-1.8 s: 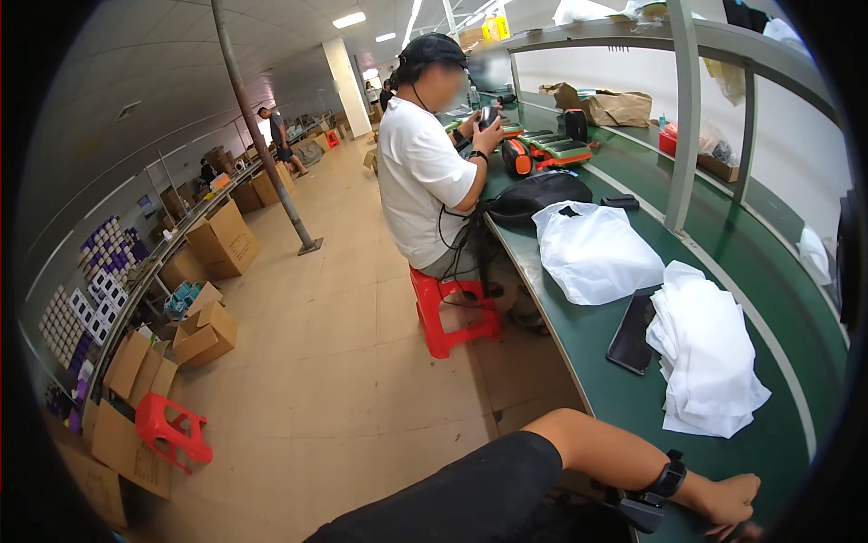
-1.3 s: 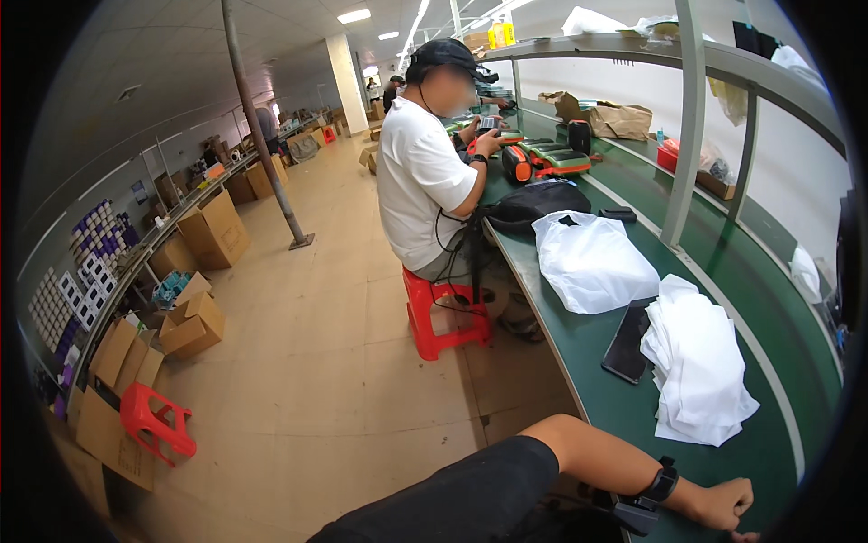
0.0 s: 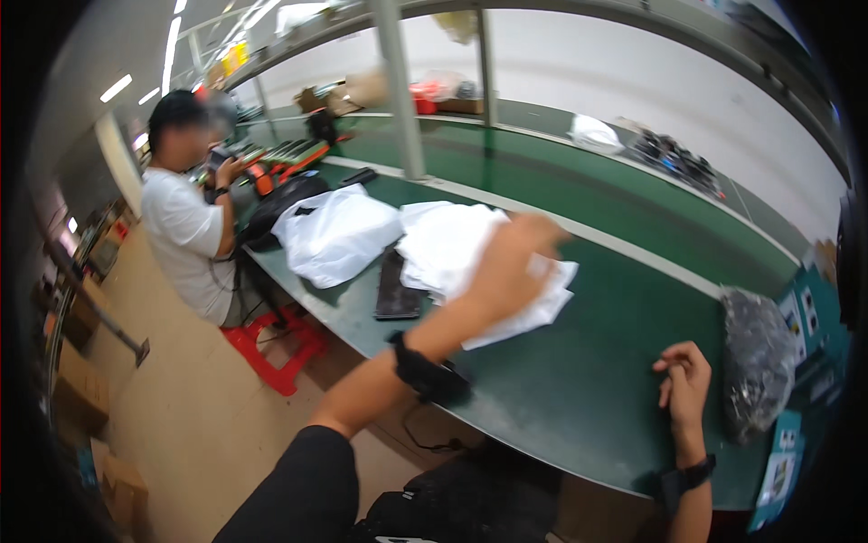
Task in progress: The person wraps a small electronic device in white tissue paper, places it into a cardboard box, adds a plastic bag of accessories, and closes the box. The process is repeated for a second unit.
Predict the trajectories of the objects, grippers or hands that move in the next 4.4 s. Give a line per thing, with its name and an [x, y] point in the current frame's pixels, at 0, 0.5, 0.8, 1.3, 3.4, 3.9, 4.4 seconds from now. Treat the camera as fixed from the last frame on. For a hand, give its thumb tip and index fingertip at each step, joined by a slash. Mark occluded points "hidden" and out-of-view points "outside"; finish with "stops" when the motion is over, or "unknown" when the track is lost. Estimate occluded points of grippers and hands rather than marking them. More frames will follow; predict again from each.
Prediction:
white tissue wrapping bag: [468, 255] [491, 278] [522, 192] [610, 356] [602, 367] [609, 365] [625, 351]
left hand: [550, 262]/[558, 238] [467, 249]/[464, 246] [470, 148]/[473, 152] [601, 352]/[599, 343] [596, 374]/[601, 357] [609, 372]/[607, 356] [614, 346]/[613, 329]
right hand: [674, 365]/[668, 356] [650, 364]/[644, 357] [641, 361]/[635, 356] [646, 365]/[651, 340] unknown

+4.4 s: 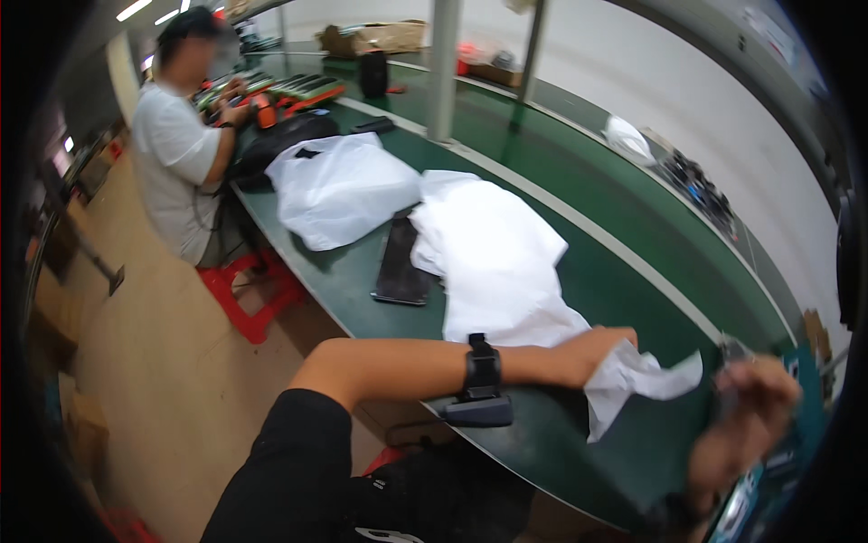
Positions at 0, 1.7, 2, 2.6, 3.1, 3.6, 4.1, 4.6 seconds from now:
white tissue wrapping bag: [628, 380] [604, 400] [606, 388] [586, 397] [598, 431] [621, 420] [616, 420] [603, 401]
left hand: [616, 371]/[617, 353] [604, 360]/[617, 343] [609, 372]/[617, 341] [612, 370]/[617, 344] [620, 363]/[617, 361] [640, 357]/[620, 355] [632, 343]/[632, 355] [629, 332]/[620, 348]
right hand: [748, 447]/[779, 381] [649, 370]/[666, 349] [646, 373]/[660, 356] [632, 366]/[634, 363] [644, 374]/[642, 376] [682, 359]/[675, 374] [657, 368]/[657, 387] [670, 362]/[664, 376]

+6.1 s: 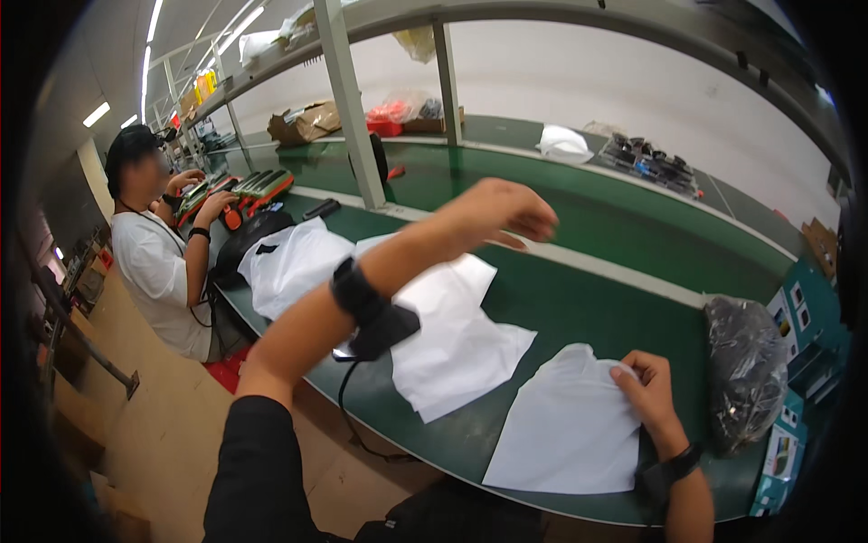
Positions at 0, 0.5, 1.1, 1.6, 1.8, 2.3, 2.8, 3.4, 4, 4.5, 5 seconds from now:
white tissue wrapping bag: [570, 425] [573, 414] [572, 418] [602, 453] [604, 494] [601, 533] [636, 336] [661, 348] [740, 457] [733, 452] [749, 452]
black and orange speaker: [372, 159] [373, 144] [400, 162] [633, 291] [660, 357] [649, 366] [649, 366] [669, 365] [739, 469] [735, 469] [765, 492]
teal cardboard product box: [793, 312] [793, 312] [793, 312] [793, 312] [793, 312] [793, 312] [793, 312] [793, 312] [798, 310] [795, 291] [627, 375]
left hand: [542, 204]/[548, 220] [402, 143]/[395, 127] [404, 173]/[403, 135] [616, 317]/[633, 242] [643, 390]/[674, 319] [609, 495]/[634, 450] [617, 313]/[621, 305] [644, 393]/[650, 340] [805, 349]/[820, 314] [788, 252]/[776, 257] [636, 332]/[676, 306]
right hand: [613, 371]/[619, 381] [613, 377]/[616, 385] [605, 379]/[607, 387] [655, 398]/[641, 406] [675, 424]/[659, 428] [674, 476]/[656, 475] [671, 330]/[659, 325] [645, 407]/[656, 366] [710, 514]/[732, 476] [708, 513]/[735, 469] [717, 535]/[798, 425]

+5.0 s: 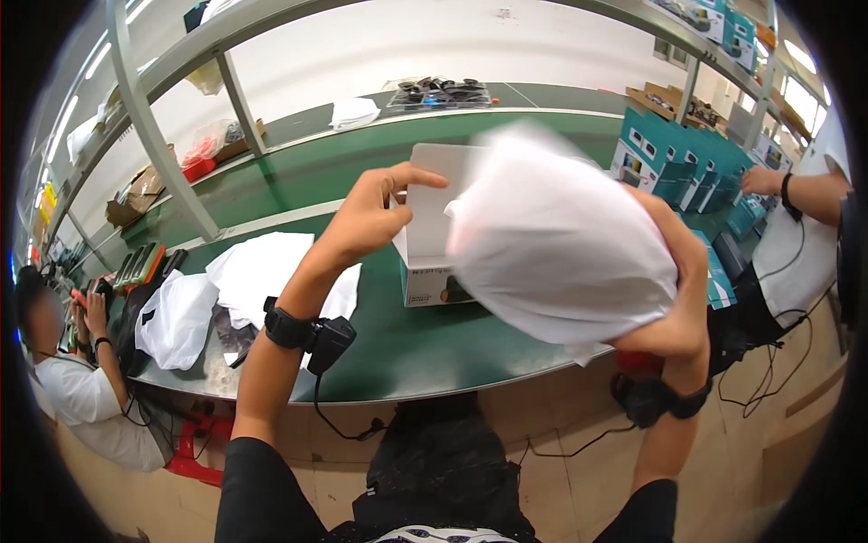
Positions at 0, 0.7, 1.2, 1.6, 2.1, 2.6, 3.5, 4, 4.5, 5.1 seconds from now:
white tissue wrapping bag: [559, 242] [482, 265] [473, 264] [499, 238] [481, 258] [471, 268] [488, 277] [482, 275] [482, 252] [479, 278]
black and orange speaker: [563, 247] [485, 261] [474, 255] [483, 251] [477, 248] [467, 270] [472, 275] [464, 274] [464, 249] [472, 273]
teal cardboard product box: [437, 251] [474, 285] [477, 287] [477, 287] [477, 287] [476, 285] [478, 296] [480, 292] [477, 295] [484, 290]
left hand: [419, 214]/[446, 181] [404, 251]/[457, 215] [409, 242]/[441, 202] [461, 268]/[481, 242] [446, 224]/[401, 157] [417, 241]/[424, 230] [416, 249]/[430, 238] [421, 249]/[435, 238] [400, 246]/[432, 230] [438, 264]/[431, 236]
right hand: [599, 325]/[608, 199] [519, 289]/[495, 225] [527, 272]/[522, 237] [534, 273]/[539, 246] [520, 249]/[532, 201] [494, 295]/[490, 221] [532, 304]/[531, 237] [517, 309]/[514, 236] [515, 287]/[530, 217] [550, 303]/[553, 275]

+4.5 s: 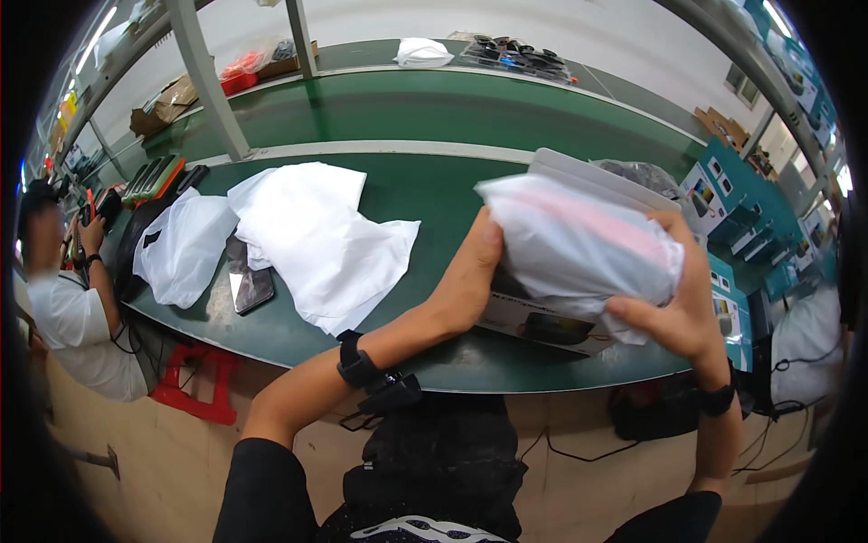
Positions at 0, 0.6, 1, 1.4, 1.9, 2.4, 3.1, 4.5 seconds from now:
white tissue wrapping bag: [580, 252] [564, 276] [569, 263] [600, 280] [558, 263] [549, 258] [559, 258] [597, 284]
black and orange speaker: [586, 252] [568, 280] [581, 282] [590, 282] [577, 278] [576, 275] [576, 277] [588, 285]
teal cardboard product box: [556, 296] [559, 289] [589, 261] stops
coiled black cable: hidden hidden hidden hidden hidden hidden [709, 195] [630, 300]
left hand: [493, 221]/[519, 207] [525, 251]/[515, 213] [594, 336]/[628, 309] [578, 304]/[582, 264] [622, 308]/[620, 295] [635, 294]/[630, 281] [622, 328]/[631, 302] [554, 282]/[544, 268]
right hand: [611, 304]/[638, 229] [624, 322]/[636, 295] [654, 324]/[653, 303] [646, 315]/[647, 293] [688, 217]/[681, 209] [660, 219]/[660, 209] [728, 197]/[728, 195] [632, 314]/[639, 298]

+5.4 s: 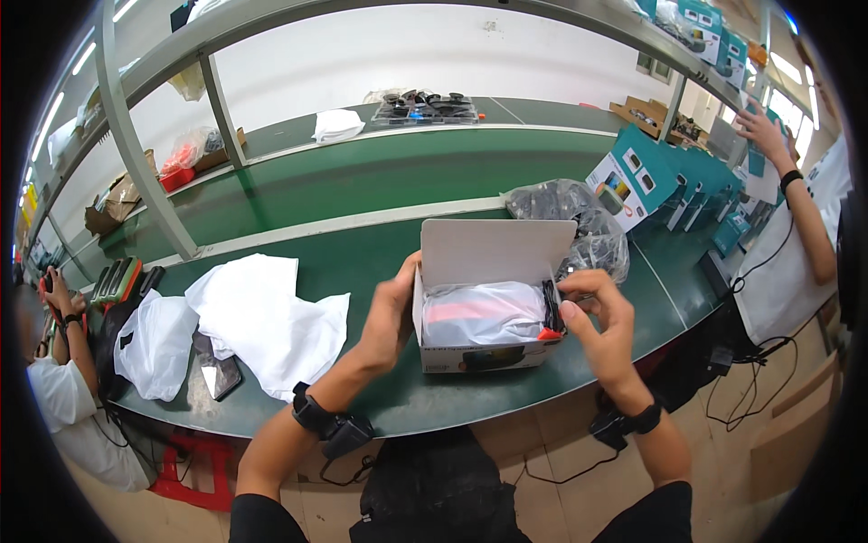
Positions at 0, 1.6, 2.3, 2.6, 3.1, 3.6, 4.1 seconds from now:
left hand: [415, 270]/[446, 254] [456, 346]/[482, 302] [457, 295]/[439, 229] [457, 297]/[438, 239] [459, 297]/[447, 247] stops
right hand: [565, 308]/[566, 288] [536, 340]/[530, 297] [567, 294]/[587, 252] [516, 350]/[518, 314] [493, 360]/[516, 300] [513, 367]/[532, 293] [535, 361]/[548, 305]

